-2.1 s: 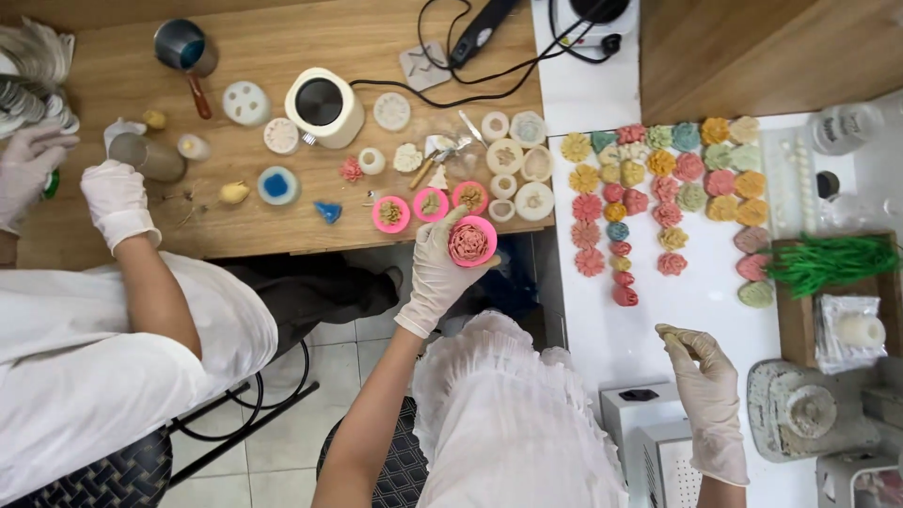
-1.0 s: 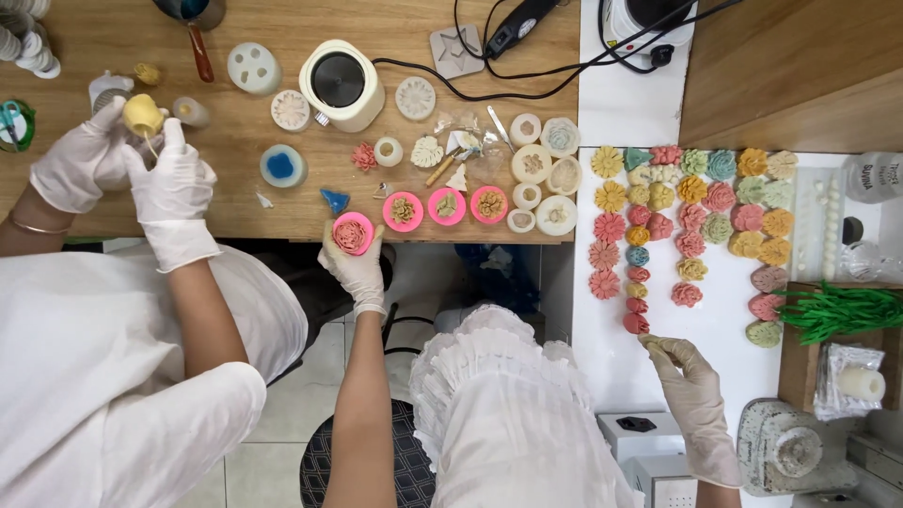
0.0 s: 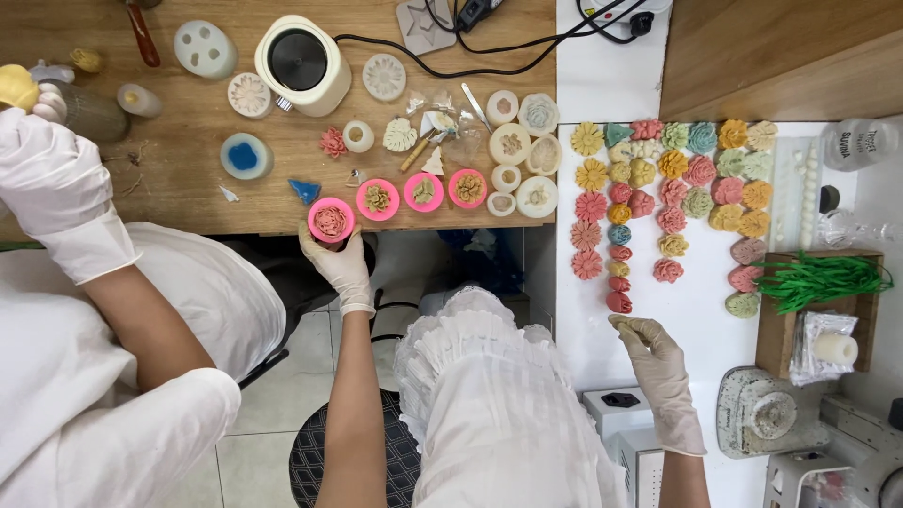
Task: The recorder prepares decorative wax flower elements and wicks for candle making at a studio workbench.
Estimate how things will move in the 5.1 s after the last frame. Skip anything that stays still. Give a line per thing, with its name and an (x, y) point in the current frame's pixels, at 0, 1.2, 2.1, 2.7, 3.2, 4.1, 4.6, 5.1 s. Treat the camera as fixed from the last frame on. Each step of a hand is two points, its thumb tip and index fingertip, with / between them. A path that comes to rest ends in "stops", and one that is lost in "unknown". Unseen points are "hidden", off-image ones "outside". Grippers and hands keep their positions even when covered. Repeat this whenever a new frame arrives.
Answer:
pink silicone mold with pink wax flower: (330, 220) (318, 206) stops
thin yellow pencil-like tool: hidden (666, 483) (666, 483) (662, 480) outside hidden hidden hidden
left hand: (359, 224)/(305, 220) (569, 284)/(586, 265) outside outside outside (536, 325)/(531, 318) (388, 193)/(379, 189) (374, 149)/(360, 150)
right hand: (622, 332)/(617, 321) (631, 355)/(625, 342) outside outside outside unknown

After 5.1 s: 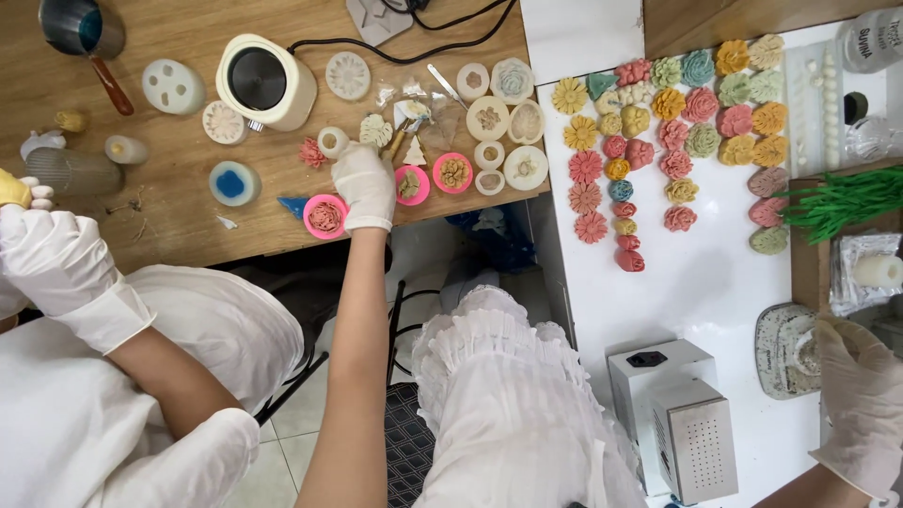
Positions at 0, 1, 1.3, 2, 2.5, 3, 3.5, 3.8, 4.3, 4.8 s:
wooden-handled awl: (395, 143) (661, 297) (728, 408) outside outside outside outside outside outside outside
large blue wax flower: outside outside outside outside outside outside (709, 497) outside outside outside
left hand: (383, 148)/(371, 152) (667, 339)/(654, 327) outside/(746, 494) outside outside outside/(706, 498) outside outside/(823, 507) outside outside
right hand: (860, 329)/(864, 324) (732, 388)/(771, 372) (759, 484)/(810, 481) outside outside outside (711, 499)/outside outside outside outside

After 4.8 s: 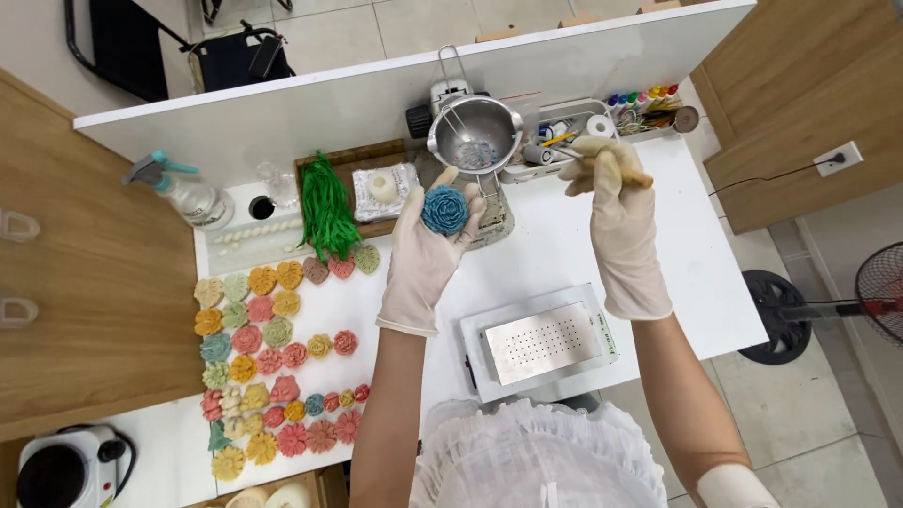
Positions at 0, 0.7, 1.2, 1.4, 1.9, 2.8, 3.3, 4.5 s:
wooden-handled awl: (621, 172) (563, 138) (575, 141) (561, 151) (546, 154) (566, 181) (564, 181) (569, 169)
large blue wax flower: (444, 210) (450, 201) (451, 203) (451, 205) (446, 205) (472, 156) (479, 157) (491, 161)
left hand: (414, 185)/(451, 172) (421, 176)/(454, 162) (423, 178)/(456, 165) (424, 179)/(456, 166) (419, 181)/(452, 167) (458, 119)/(489, 122) (466, 122)/(496, 121) (474, 126)/(511, 131)
right hand: (605, 153)/(579, 148) (540, 128)/(526, 139) (559, 128)/(539, 135) (545, 140)/(527, 145) (522, 154)/(514, 149) (535, 169)/(543, 164) (531, 173)/(539, 169) (533, 166)/(537, 162)

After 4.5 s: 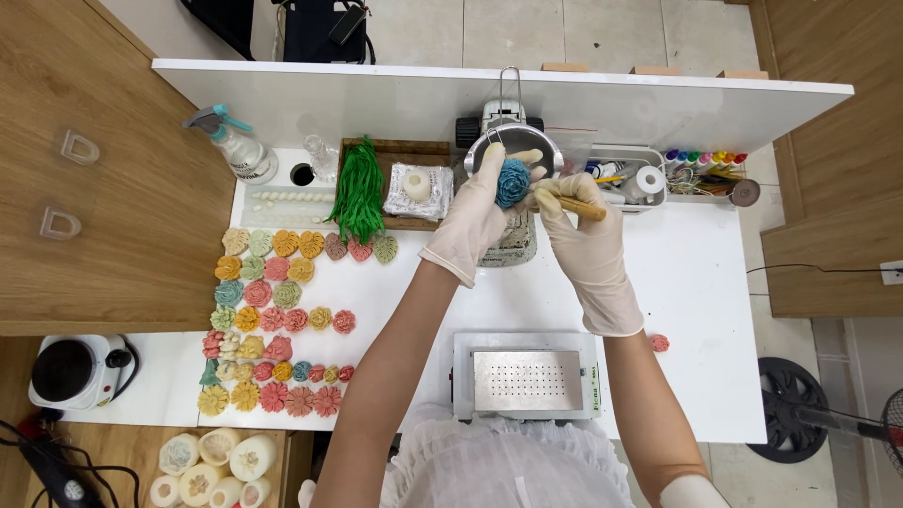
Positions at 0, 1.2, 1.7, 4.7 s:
wooden-handled awl: (576, 206) (608, 200) (580, 200) hidden
large blue wax flower: (509, 182) (493, 173) (497, 200) (449, 187)
left hand: (494, 145)/(532, 156) (474, 137)/(512, 147) (492, 158)/(523, 171) (444, 160)/(472, 168)
right hand: (539, 196)/(545, 193) (579, 176)/(576, 178) (554, 194)/(566, 184) outside

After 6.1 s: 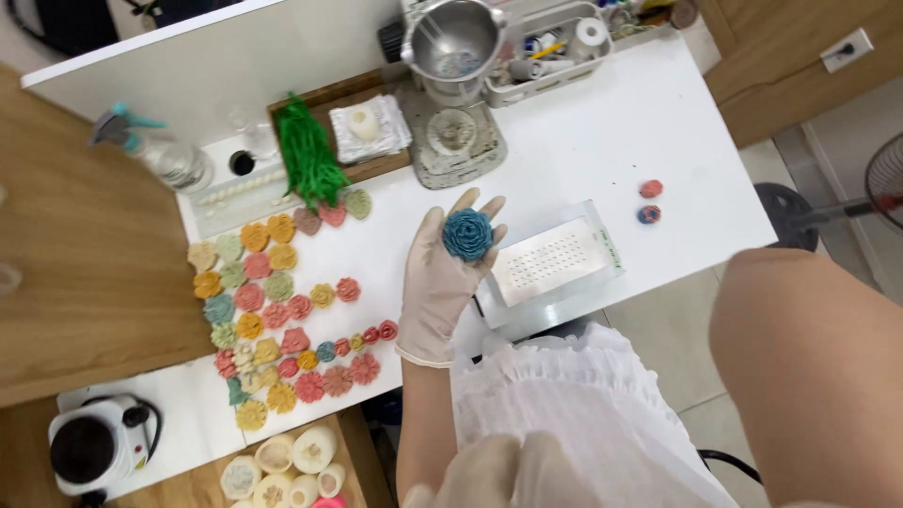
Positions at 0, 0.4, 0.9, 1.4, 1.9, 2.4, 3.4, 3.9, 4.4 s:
large blue wax flower: (467, 234) (604, 175) (676, 129) (668, 114) (653, 128) (641, 130) (635, 131) (635, 135) (633, 140)
left hand: (434, 210)/(474, 194) (580, 151)/(609, 140) (659, 110)/(673, 103) (652, 93)/(656, 95) (636, 107)/(641, 116) (620, 115)/(626, 119) (615, 122)/(623, 122) (615, 123)/(622, 125) (616, 121)/(618, 132)
right hand: (397, 476)/(387, 458) (549, 402)/(522, 364) (794, 133)/(763, 126) (734, 92)/(722, 88) (669, 41)/(669, 32) (670, 59)/(675, 50) (674, 39)/(670, 43) (681, 39)/(676, 36) (689, 45)/(690, 35)

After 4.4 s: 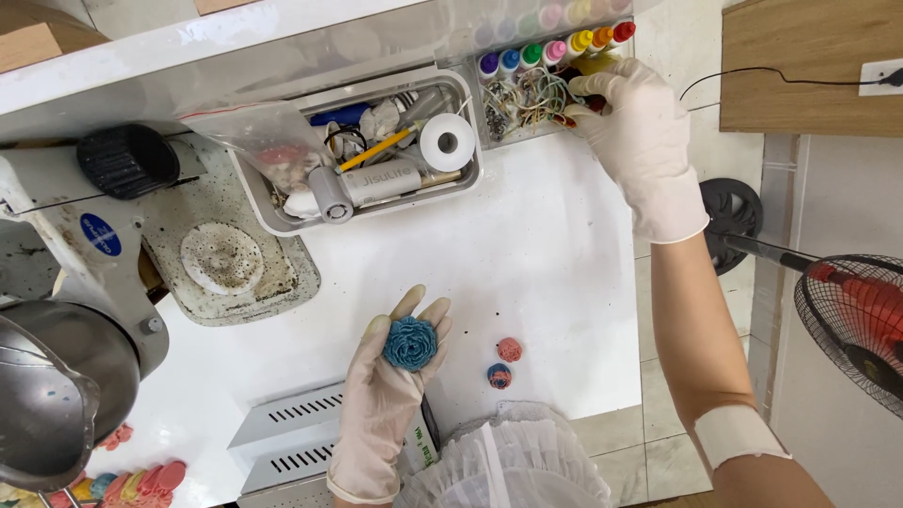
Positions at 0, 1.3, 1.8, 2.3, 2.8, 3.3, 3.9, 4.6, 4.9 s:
large blue wax flower: (411, 343) (394, 345) (389, 350) (392, 350) (381, 333) (304, 449) outside outside outside
short candle wick: hidden hidden hidden (553, 78) (495, 179) (303, 472) outside hidden hidden
left hand: (381, 318)/(411, 295) (366, 321)/(402, 301) (357, 326)/(386, 306) (360, 327)/(387, 311) (334, 324)/(383, 292) (227, 466)/(294, 382) outside outside outside
right hand: (577, 110)/(584, 85) (539, 108)/(543, 91) (542, 101)/(548, 98) (560, 75)/(554, 71) (522, 169)/(514, 160) (323, 470)/(305, 479) outside outside outside

